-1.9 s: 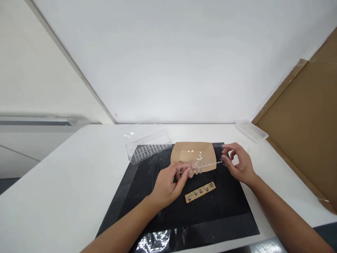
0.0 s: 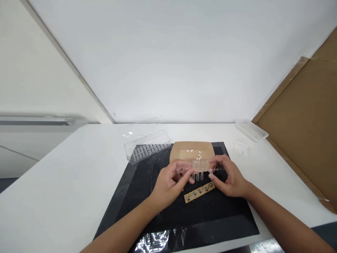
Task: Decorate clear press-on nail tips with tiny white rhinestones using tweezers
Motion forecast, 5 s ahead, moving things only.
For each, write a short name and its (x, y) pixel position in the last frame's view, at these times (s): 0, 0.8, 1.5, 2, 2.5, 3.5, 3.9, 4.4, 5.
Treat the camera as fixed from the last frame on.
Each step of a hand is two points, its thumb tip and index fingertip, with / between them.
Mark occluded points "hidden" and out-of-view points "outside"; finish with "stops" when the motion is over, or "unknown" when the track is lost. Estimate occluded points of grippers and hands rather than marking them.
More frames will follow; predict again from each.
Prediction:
left hand: (191, 171)/(189, 169) (193, 172)/(192, 171) (194, 170)/(190, 168) (195, 170)/(190, 169) (193, 172)/(191, 170) (192, 177)/(195, 175) (193, 176)/(193, 172) stops
right hand: (211, 175)/(210, 163) (209, 176)/(208, 171) (213, 173)/(206, 176) (211, 171)/(205, 172) (206, 179)/(207, 173) (209, 173)/(211, 179) (209, 169)/(209, 173) (211, 169)/(211, 161) (209, 170)/(206, 171)

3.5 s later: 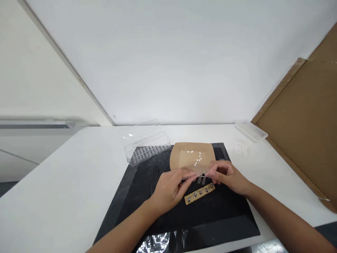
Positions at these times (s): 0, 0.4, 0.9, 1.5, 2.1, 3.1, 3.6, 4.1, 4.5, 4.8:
clear strip of nail tips: (201, 175) (201, 173) (200, 171) (199, 171) (200, 170) (202, 171) (198, 171) (199, 170) (214, 142) (219, 146)
left hand: (193, 178)/(196, 176) (193, 177)/(193, 174) (194, 174)/(194, 172) (194, 174)/(193, 173) (194, 173)/(193, 173) (192, 172)/(192, 171) (193, 172)/(193, 171) (194, 175)/(194, 172) (185, 168)/(189, 165) (184, 169)/(187, 167)
right hand: (209, 174)/(212, 180) (209, 171)/(209, 174) (211, 170)/(211, 163) (209, 172)/(207, 173) (213, 168)/(209, 167) (226, 151)/(223, 146) (210, 175)/(207, 173) (213, 168)/(212, 171) (227, 147)/(226, 148) (230, 144)/(229, 143)

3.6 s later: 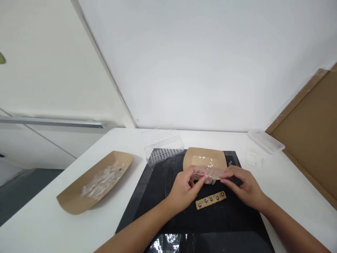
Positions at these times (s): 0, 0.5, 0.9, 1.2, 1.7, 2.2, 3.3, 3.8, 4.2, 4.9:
clear strip of nail tips: (210, 176) (211, 176) (226, 149) (230, 153) (230, 153) (230, 153) (230, 153) (230, 153) (230, 153) hidden
black curved nail file: (168, 182) (168, 182) (168, 182) (168, 182) (168, 182) hidden (165, 191) (159, 192) (202, 150) (207, 159)
single clear nail tip: hidden hidden hidden (231, 163) (231, 163) (231, 164) (233, 162) (233, 162) (235, 160) (214, 157)
left hand: (206, 177)/(206, 176) (208, 179)/(207, 177) (199, 172)/(202, 170) (198, 173)/(201, 171) (193, 170)/(195, 172) (188, 169)/(192, 169) (164, 206)/(158, 202) (153, 198)/(154, 202) (195, 155)/(196, 155) (202, 164)/(202, 163)
right hand: (223, 181)/(220, 179) (226, 175)/(225, 178) (241, 156)/(239, 156) (243, 152)/(242, 151) (229, 170)/(226, 161) (232, 165)/(230, 166) (234, 162)/(234, 163) (234, 162)/(235, 164) (239, 161)/(238, 163) (217, 157)/(217, 160)

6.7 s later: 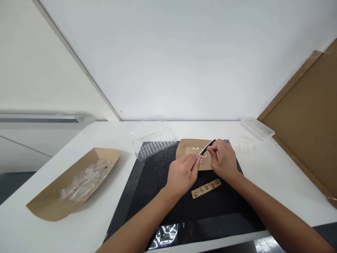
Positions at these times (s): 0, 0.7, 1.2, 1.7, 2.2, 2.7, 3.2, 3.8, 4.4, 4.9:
single clear nail tip: (207, 148) (204, 152) (205, 150) (207, 147) (212, 146) (216, 148) (214, 146) (207, 146) (209, 149) (206, 151)
left hand: (200, 158)/(201, 161) (199, 158)/(202, 159) (199, 158)/(201, 159) (199, 158)/(201, 159) (198, 157)/(199, 157) (200, 159)/(199, 154) (202, 159)/(207, 158) (198, 157)/(204, 156) (198, 158)/(204, 153) (201, 160)/(207, 154)
right hand: (209, 149)/(211, 156) (208, 148)/(211, 155) (208, 148)/(211, 155) (209, 149)/(210, 155) (215, 146)/(216, 153) (218, 149)/(219, 153) (216, 148)/(217, 153) (209, 148)/(211, 154) stops

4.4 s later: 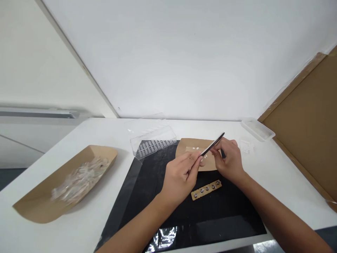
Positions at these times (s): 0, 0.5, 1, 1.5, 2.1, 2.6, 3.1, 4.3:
black curved nail file: (206, 150) (205, 152) (204, 152) (203, 152) (204, 148) (171, 148) (159, 173) (161, 184)
single clear nail tip: (211, 148) (208, 150) (207, 147) (205, 149) (204, 150) (207, 159) (198, 180) (199, 190)
left hand: (200, 157)/(206, 152) (202, 159)/(208, 154) (202, 159)/(207, 154) (201, 158)/(207, 155) (200, 157)/(206, 153) (170, 152)/(169, 144) (157, 179)/(155, 173) (201, 189)/(199, 190)
right hand: (213, 147)/(215, 154) (212, 147)/(214, 154) (210, 147)/(213, 153) (208, 147)/(212, 155) (206, 149)/(211, 156) (210, 158)/(217, 165) (201, 178)/(211, 186) (197, 199)/(203, 189)

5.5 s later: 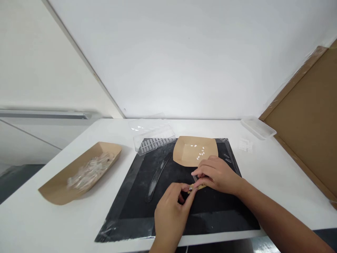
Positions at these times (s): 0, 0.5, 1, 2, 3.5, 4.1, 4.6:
left hand: (193, 189)/(189, 191) (189, 188)/(190, 188) (189, 188)/(190, 188) (191, 191)/(187, 188) (190, 191)/(193, 197) (189, 191)/(188, 194) (185, 197)/(187, 193)
right hand: (194, 186)/(194, 176) (193, 185)/(194, 176) (194, 187)/(195, 177) (188, 198)/(191, 186) (187, 194)/(194, 187) (187, 197)/(191, 186) (189, 202)/(190, 185)

